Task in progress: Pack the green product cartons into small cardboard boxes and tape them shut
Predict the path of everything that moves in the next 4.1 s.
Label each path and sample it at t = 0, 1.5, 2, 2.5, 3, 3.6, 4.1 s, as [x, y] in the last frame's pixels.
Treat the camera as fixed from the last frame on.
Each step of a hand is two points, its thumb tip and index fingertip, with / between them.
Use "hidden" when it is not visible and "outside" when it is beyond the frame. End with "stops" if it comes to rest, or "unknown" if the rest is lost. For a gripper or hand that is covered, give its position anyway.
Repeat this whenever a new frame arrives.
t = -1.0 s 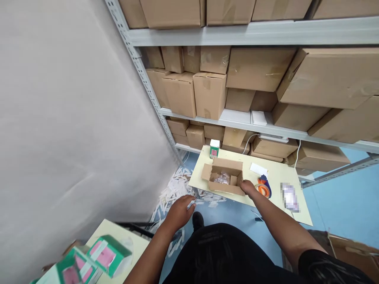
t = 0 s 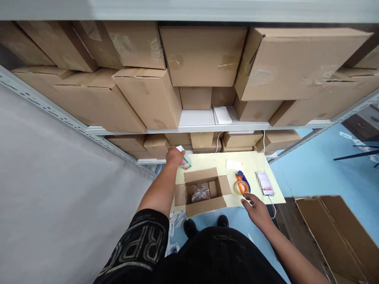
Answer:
small cardboard box: [203, 192] [205, 194] [205, 203] [178, 278] outside outside outside
green product carton: [184, 159] [207, 190] [205, 194] [178, 243] outside outside outside
left hand: [184, 151]/[178, 149] [190, 202]/[188, 197] [192, 222]/[188, 217] outside unknown
right hand: [243, 199]/[242, 196] [220, 193]/[221, 195] [223, 194]/[225, 199] [191, 240]/[198, 241] outside outside outside

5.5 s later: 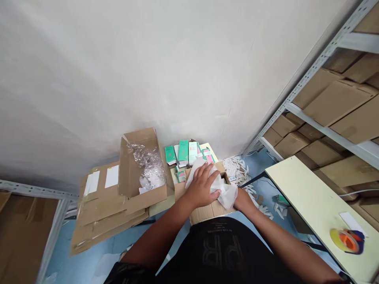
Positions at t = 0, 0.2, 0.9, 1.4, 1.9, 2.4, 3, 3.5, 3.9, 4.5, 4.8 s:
small cardboard box: [204, 197] [206, 193] [222, 190] [246, 190] [290, 183] [302, 176] [305, 172] [310, 172] [311, 171] stops
green product carton: hidden hidden hidden hidden [282, 176] [298, 168] [303, 167] [307, 166] hidden hidden hidden
white packing sheet: [214, 183] [214, 181] [238, 182] [286, 183] [352, 180] [340, 163] [350, 153] [375, 146] stops
left hand: [218, 194]/[220, 176] [229, 208]/[229, 188] [233, 188]/[235, 186] [261, 191]/[258, 189] [303, 189]/[296, 188] [305, 181]/[306, 180] [306, 179]/[310, 176] [298, 163]/[298, 157] [291, 166]/[303, 167] [306, 159]/[310, 153] [306, 159]/[309, 156]
right hand: [228, 193]/[228, 196] [233, 190]/[233, 197] [246, 195]/[245, 201] [272, 198]/[268, 203] [312, 199]/[306, 203] [315, 192]/[310, 195] [321, 198]/[315, 183] [319, 200]/[315, 183] [322, 191]/[322, 182] [318, 183]/[320, 185] [317, 183]/[319, 186]

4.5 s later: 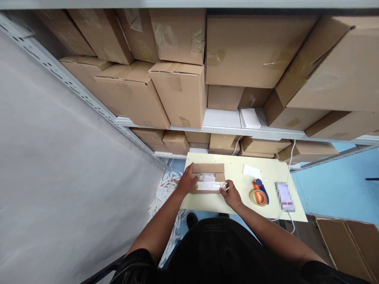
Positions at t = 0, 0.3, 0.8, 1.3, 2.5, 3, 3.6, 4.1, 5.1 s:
small cardboard box: [208, 179] [207, 183] [208, 182] [209, 182] [202, 189] [200, 189] [202, 187] [203, 186] [210, 183]
orange and blue tape dispenser: [259, 192] [259, 192] [257, 191] [254, 189] [210, 177] [206, 180] [208, 184] [207, 183] [213, 179]
left hand: [196, 177]/[194, 165] [195, 181]/[195, 172] [200, 186]/[206, 183] [204, 184]/[206, 182] [198, 180]/[200, 182] [189, 180]/[190, 182] [187, 183]/[189, 185] [198, 195]/[196, 179] [206, 196]/[199, 177]
right hand: [221, 188]/[224, 183] [221, 188]/[224, 183] [257, 192]/[259, 187] [259, 192]/[259, 188] [212, 181]/[210, 171] [212, 185]/[207, 173] [213, 189]/[207, 176] [213, 187]/[205, 175] [220, 184]/[213, 172]

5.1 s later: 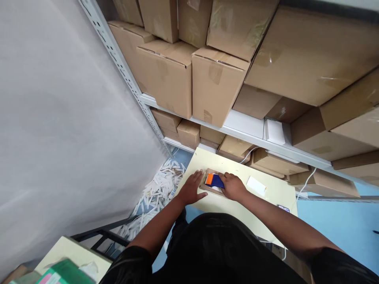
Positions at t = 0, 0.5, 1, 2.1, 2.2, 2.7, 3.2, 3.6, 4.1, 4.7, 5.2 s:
small cardboard box: [212, 184] [217, 182] [218, 187] [222, 184] [222, 184] [223, 184] [222, 183] [221, 183] [221, 183] [224, 181] [221, 186]
orange and blue tape dispenser: [214, 181] [212, 178] [216, 179] [252, 191] [259, 194] [246, 192] [253, 216] [250, 204] [254, 200] stops
left hand: [204, 195]/[203, 174] [212, 186]/[210, 168] [212, 187]/[211, 170] [213, 187]/[213, 170] unknown
right hand: [222, 188]/[218, 173] [214, 186]/[218, 176] [220, 186]/[221, 177] [255, 199]/[258, 190] [261, 202]/[263, 193] [249, 202]/[250, 193] [254, 219]/[251, 215] [251, 206]/[251, 207] [249, 201]/[251, 196] [235, 202]/[236, 192] [254, 207]/[259, 205]

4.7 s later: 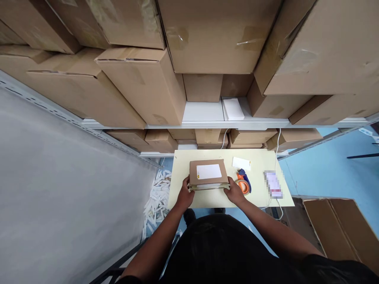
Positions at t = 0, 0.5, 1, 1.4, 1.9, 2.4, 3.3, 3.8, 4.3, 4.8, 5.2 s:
small cardboard box: [208, 174] [207, 180] [207, 180] [207, 180] [207, 180] [202, 176] [201, 187] [203, 183] [205, 181] [196, 178] [200, 180]
orange and blue tape dispenser: [243, 182] [243, 182] [238, 190] [231, 210] [250, 207] [239, 206] [224, 193] [222, 181] [223, 217] [221, 184] [220, 204]
left hand: [194, 190]/[190, 177] [188, 196]/[189, 190] [213, 187]/[213, 194] [224, 200]/[223, 205] [232, 185]/[230, 192] [231, 177]/[229, 175] [196, 205]/[196, 183] [209, 205]/[207, 184] [217, 200]/[209, 181] [202, 191]/[196, 174] [207, 194]/[199, 176]
right hand: [225, 189]/[224, 179] [245, 185]/[249, 181] [243, 193]/[243, 181] [236, 215]/[238, 199] [251, 211]/[248, 197] [238, 207]/[238, 203] [224, 196]/[223, 192] [224, 183]/[222, 178] [223, 217]/[220, 210] [223, 185]/[222, 181] [222, 203]/[220, 200]

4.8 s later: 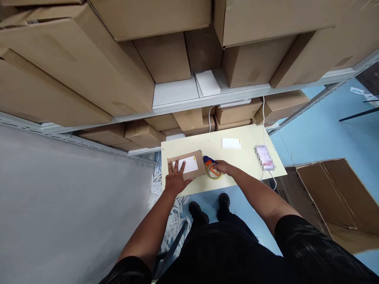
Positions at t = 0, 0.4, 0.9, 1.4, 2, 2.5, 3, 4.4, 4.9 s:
orange and blue tape dispenser: [211, 167] [212, 187] [209, 159] [209, 184] [217, 185] [211, 194] hidden [188, 98] [179, 89]
left hand: [192, 178]/[184, 161] [198, 180]/[187, 164] [195, 179]/[190, 162] [200, 181]/[192, 165] [193, 177]/[185, 161] unknown
right hand: [214, 167]/[212, 164] [214, 185]/[213, 182] [210, 161]/[210, 159] [210, 186]/[208, 181] [219, 187]/[215, 180] [212, 195]/[210, 187] unknown

